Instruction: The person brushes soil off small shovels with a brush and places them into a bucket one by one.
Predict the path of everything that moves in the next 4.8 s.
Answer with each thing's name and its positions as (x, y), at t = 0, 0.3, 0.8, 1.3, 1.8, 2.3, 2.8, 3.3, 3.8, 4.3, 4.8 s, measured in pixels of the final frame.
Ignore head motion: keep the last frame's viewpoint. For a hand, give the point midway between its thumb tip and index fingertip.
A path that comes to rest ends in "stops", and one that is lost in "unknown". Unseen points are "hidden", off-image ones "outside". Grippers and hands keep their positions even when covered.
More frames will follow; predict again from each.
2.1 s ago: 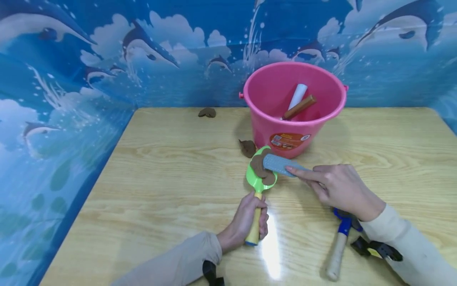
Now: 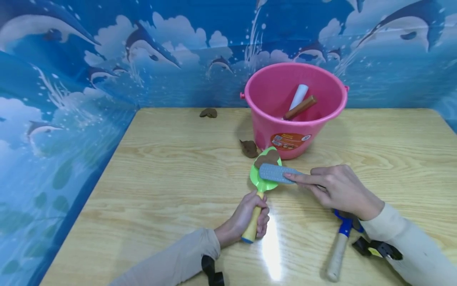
green shovel with yellow handle: (261, 192) (261, 194) (261, 193) (262, 195) (261, 195) (260, 197) (244, 200) (247, 199) (260, 197) (264, 199) (267, 199)
grey-blue brush: (291, 176) (294, 170) (285, 184) (287, 174) (290, 167) (294, 163) (300, 163) (299, 155) (279, 185) (305, 169) (301, 175)
brown soil clump: (267, 159) (270, 169) (268, 162) (273, 158) (273, 171) (276, 167) (293, 175) stops
left hand: (265, 205) (265, 207) (265, 206) (266, 209) (266, 210) (265, 211) (250, 215) (252, 214) (265, 212) (267, 213) (272, 213)
right hand: (295, 181) (298, 177) (290, 189) (290, 180) (292, 174) (296, 171) (301, 168) (301, 163) (281, 190) (306, 178) (302, 184)

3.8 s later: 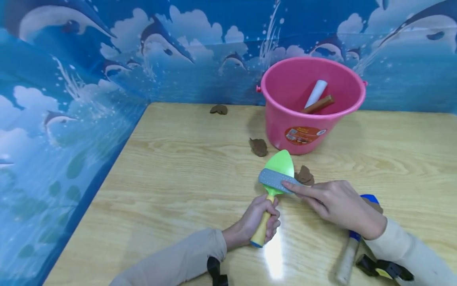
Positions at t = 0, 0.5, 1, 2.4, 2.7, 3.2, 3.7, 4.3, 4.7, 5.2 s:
green shovel with yellow handle: (271, 197) (275, 199) (278, 199) (277, 203) (276, 203) (278, 205) (278, 205) (279, 206) (278, 204) (276, 198)
grey-blue brush: (291, 186) (318, 171) (315, 177) (315, 179) (300, 185) (298, 189) (298, 189) (308, 188) (322, 183) (325, 182)
left hand: (276, 212) (278, 213) (283, 214) (283, 218) (282, 216) (284, 218) (283, 220) (284, 221) (281, 208) (277, 198)
right hand: (293, 191) (319, 180) (315, 186) (315, 192) (304, 196) (302, 199) (303, 201) (313, 198) (328, 194) (329, 194)

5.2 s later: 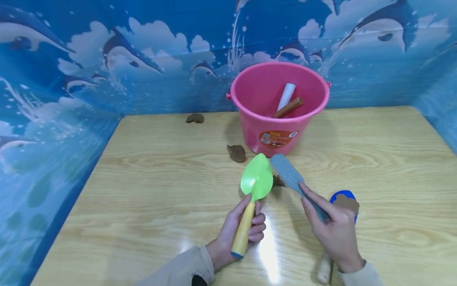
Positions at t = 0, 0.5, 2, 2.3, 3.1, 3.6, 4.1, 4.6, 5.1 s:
green shovel with yellow handle: (252, 203) (254, 208) (255, 213) (256, 214) (258, 215) (258, 216) (263, 221) (256, 215) (257, 216)
grey-blue brush: (298, 183) (295, 183) (281, 197) (303, 182) (273, 207) (287, 192) (308, 183) (283, 195) (278, 209)
left hand: (253, 203) (254, 210) (263, 230) (264, 231) (266, 231) (265, 232) (268, 238) (265, 230) (266, 231)
right hand: (302, 194) (301, 196) (290, 206) (307, 193) (283, 215) (293, 204) (311, 192) (292, 202) (287, 212)

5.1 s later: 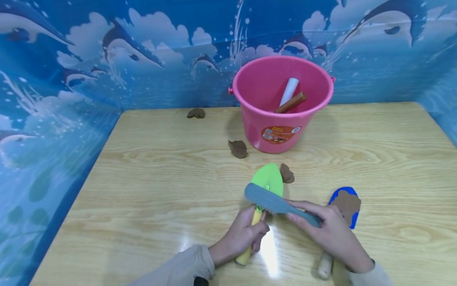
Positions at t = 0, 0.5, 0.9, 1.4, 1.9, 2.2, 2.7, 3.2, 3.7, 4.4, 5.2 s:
green shovel with yellow handle: (258, 212) (252, 208) (250, 206) (252, 208) stops
grey-blue brush: (281, 206) (278, 206) (288, 196) (296, 189) (296, 190) (301, 186) (285, 189) (283, 190) (282, 193) (280, 193) (283, 191)
left hand: (268, 227) (262, 221) (259, 221) (261, 223) (264, 228) stops
right hand: (289, 208) (289, 212) (294, 213) (297, 209) (299, 207) (301, 204) (290, 201) (288, 202) (295, 203) stops

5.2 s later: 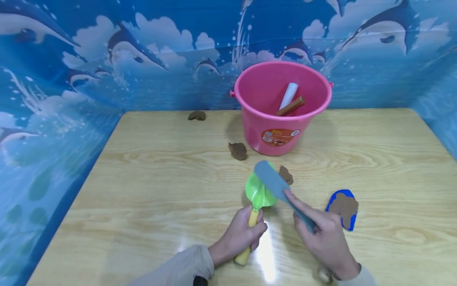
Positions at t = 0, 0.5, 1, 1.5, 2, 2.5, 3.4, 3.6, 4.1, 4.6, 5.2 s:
green shovel with yellow handle: (255, 211) (255, 209) (244, 145) (263, 99) (275, 96) (287, 93) (298, 111) stops
grey-blue brush: (283, 191) (312, 180) (341, 181) (330, 185) (327, 187) (345, 184) (353, 183) (348, 182) (338, 182) (347, 179) (348, 180)
blue shovel with wooden handle: (343, 211) (343, 211) (343, 211) (343, 211) (343, 211) (343, 211) (343, 211) (343, 211) (343, 211) (347, 237) (301, 234)
left hand: (264, 226) (262, 223) (252, 152) (260, 96) (271, 100) (292, 93) (315, 151) (314, 241) (316, 256) (334, 262) (286, 260)
right hand: (293, 204) (316, 192) (346, 195) (336, 199) (334, 201) (350, 199) (357, 196) (353, 196) (343, 195) (350, 192) (353, 190)

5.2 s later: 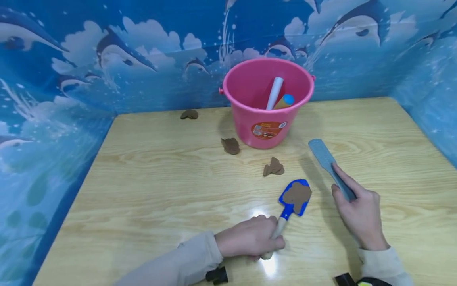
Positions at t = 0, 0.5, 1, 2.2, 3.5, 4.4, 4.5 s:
grey-blue brush: (331, 166) (310, 167) (296, 170) (289, 182) (301, 175) (299, 178) hidden
blue shovel with wooden handle: (286, 214) (264, 182) (251, 180) (267, 191) stops
left hand: (278, 243) (267, 209) (266, 193) (269, 190) (268, 192) stops
right hand: (335, 176) (317, 178) (302, 181) (295, 191) (300, 188) (308, 184) unknown

